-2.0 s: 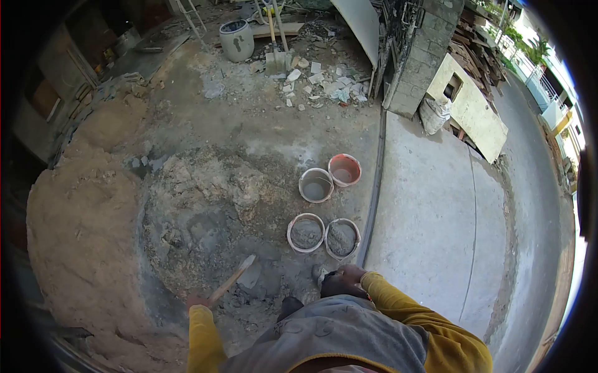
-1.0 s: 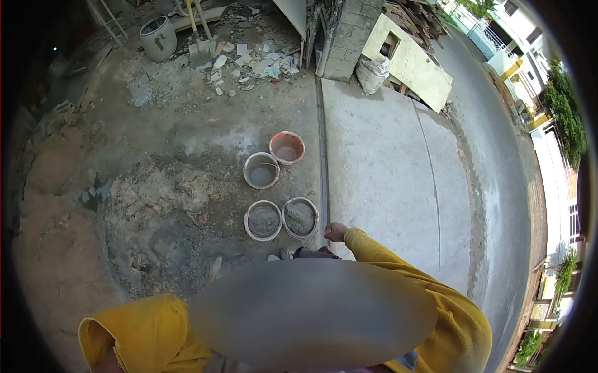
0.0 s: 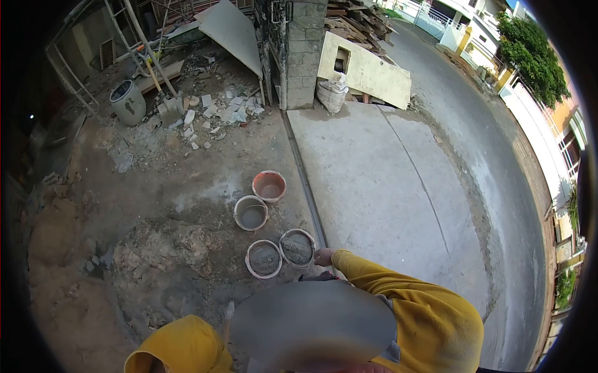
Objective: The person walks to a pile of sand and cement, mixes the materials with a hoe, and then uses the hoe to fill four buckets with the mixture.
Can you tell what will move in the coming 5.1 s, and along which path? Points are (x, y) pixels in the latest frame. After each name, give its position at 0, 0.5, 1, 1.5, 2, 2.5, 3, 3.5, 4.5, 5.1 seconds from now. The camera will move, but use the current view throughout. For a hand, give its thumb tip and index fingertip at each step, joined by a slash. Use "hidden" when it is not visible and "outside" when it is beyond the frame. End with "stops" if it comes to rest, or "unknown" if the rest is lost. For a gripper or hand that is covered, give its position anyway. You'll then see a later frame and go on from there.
orange bucket: (269, 186) (269, 186) (269, 186) (269, 186) (269, 186) (269, 186) (269, 186) (269, 186) (280, 211) (285, 212)
right hand: (316, 267)/(316, 262) (315, 265)/(317, 261) (319, 266)/(319, 261) (317, 264)/(319, 260) (306, 280)/(313, 281) (323, 273)/(332, 262) (288, 239)/(291, 240) (278, 198)/(283, 200) (276, 211)/(283, 209) (256, 225)/(256, 227)

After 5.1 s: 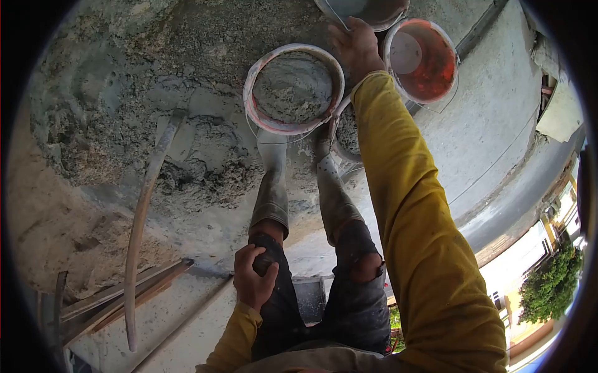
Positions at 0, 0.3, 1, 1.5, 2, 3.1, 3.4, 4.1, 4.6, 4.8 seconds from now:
wooden-handled hoe: (143, 205) (143, 205) (143, 205) (143, 205) (194, 217) (203, 178) (193, 140) (197, 108) (232, 181) (194, 157)
grey cement-coated bucket: (364, 11) (352, 8) stops
left hand: (274, 265)/(262, 251) (268, 265)/(257, 250) (255, 269)/(243, 252) (129, 328)/(109, 319) (207, 326)/(196, 314) (222, 307)/(219, 297) (200, 267)/(200, 256) (193, 240)/(191, 232) (268, 311)/(275, 302) (223, 271)/(221, 263)
right hand: (351, 19)/(345, 18) (347, 30)/(344, 33) (350, 176)/(353, 167) (306, 292)/(314, 280) (292, 286)/(298, 274) (160, 246)/(163, 249) (144, 186)/(145, 188) (132, 157)/(134, 160) (203, 259)/(205, 254) (155, 218)/(156, 218)

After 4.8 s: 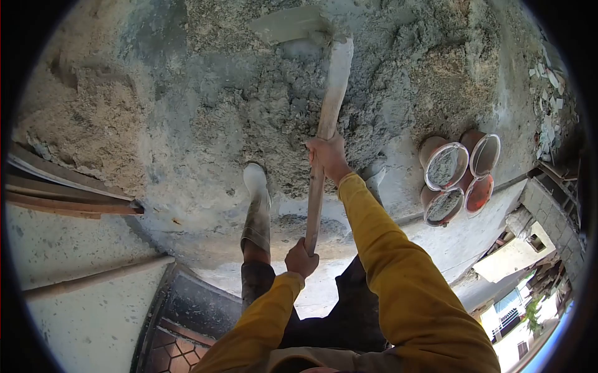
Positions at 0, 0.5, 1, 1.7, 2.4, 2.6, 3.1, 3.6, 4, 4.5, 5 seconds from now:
wooden-handled hoe: (328, 126) (360, 180) (297, 198) (313, 187) (334, 201) (362, 180) (260, 221) (283, 221) (312, 244) (276, 163) (216, 126)
left hand: (315, 253)/(308, 243) (348, 320)/(343, 303) (216, 278)/(214, 268) (240, 317)/(242, 306) (246, 330)/(243, 313) (269, 245)/(270, 231) (147, 289)/(150, 277) (162, 294)/(162, 283) (237, 270)/(241, 262) (225, 126)/(242, 123) (69, 63)/(79, 54)
right hand: (311, 140)/(315, 141) (348, 226)/(355, 217) (282, 193)/(284, 198) (290, 194)/(293, 201) (314, 218)/(316, 222) (377, 162)/(376, 169) (226, 223)/(227, 226) (262, 229)/(261, 234) (332, 243)/(329, 245) (312, 176)/(309, 179) (205, 122)/(202, 126)

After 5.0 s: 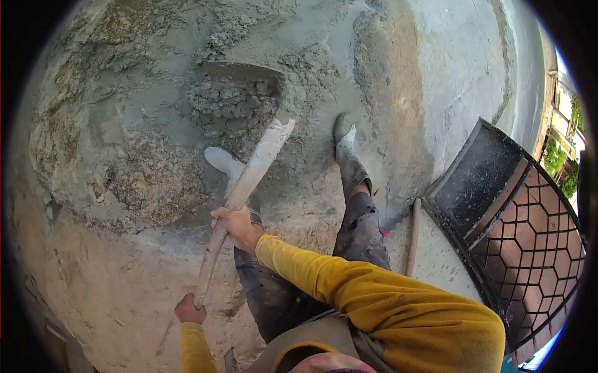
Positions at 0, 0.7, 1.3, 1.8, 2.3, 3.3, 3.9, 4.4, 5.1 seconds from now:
wooden-handled hoe: (250, 177) (280, 129) (235, 173) (331, 168) (253, 128) (267, 111) (232, 162) (226, 91) (235, 78)
left hand: (199, 305)/(195, 299) (188, 150)/(194, 143) (136, 287)/(134, 280) (281, 154)/(288, 153) (135, 145)/(146, 136) (179, 144)/(183, 137) (184, 282)/(181, 277) (198, 194)/(193, 185) (310, 171)/(299, 167)
right hand: (217, 210)/(221, 212) (307, 113)/(307, 114) (198, 190)/(200, 191) (343, 164)/(341, 165) (271, 111)/(269, 111) (302, 89)/(299, 91) (202, 176)/(209, 175) (238, 63)/(241, 65) (218, 70)/(226, 62)

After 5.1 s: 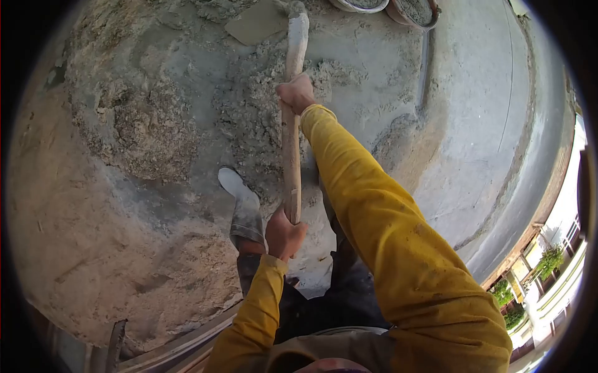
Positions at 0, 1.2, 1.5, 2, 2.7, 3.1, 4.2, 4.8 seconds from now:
wooden-handled hoe: (292, 112) (255, 220) (277, 144) (306, 74) (304, 172) (314, 136) outside outside
left hand: (301, 222)/(294, 214) (197, 331)/(194, 320) (268, 310)/(265, 290) (334, 194)/(328, 183) (346, 286)/(336, 265) (370, 292)/(343, 224) outside (389, 144)/(376, 128)
right hand: (281, 93)/(290, 90) (235, 222)/(238, 223) (267, 144)/(272, 147) (287, 31)/(289, 34) (286, 130)/(291, 131) (284, 95)/(287, 96) unknown

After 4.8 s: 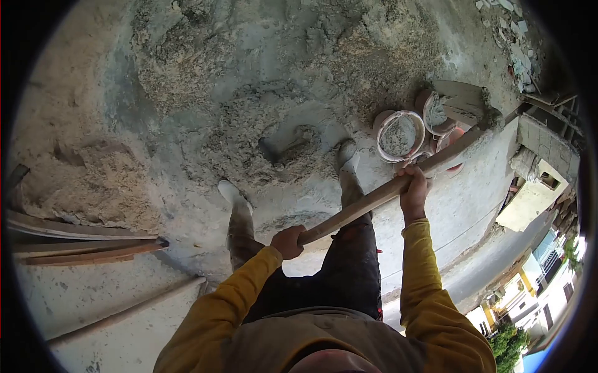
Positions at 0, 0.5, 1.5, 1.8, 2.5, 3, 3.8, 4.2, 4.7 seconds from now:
wooden-handled hoe: (411, 177) (232, 219) (456, 177) (435, 156) (224, 199) (276, 219) (476, 215) (438, 175) (359, 197)
left hand: (301, 246)/(303, 233) (198, 306)/(197, 264) (385, 257)/(389, 209) (337, 200)/(343, 188) (211, 281)/(209, 270) (235, 328)/(249, 265) (447, 282)/(448, 239) (355, 188)/(359, 177) (271, 287)/(272, 278)
right hand: (410, 167)/(408, 168) (250, 152)/(250, 154) (469, 147)/(468, 148) (434, 148)/(434, 147) (237, 150)/(238, 150) (276, 151)/(277, 155) (485, 187)/(483, 188) (444, 168)/(443, 167) (357, 181)/(357, 185)

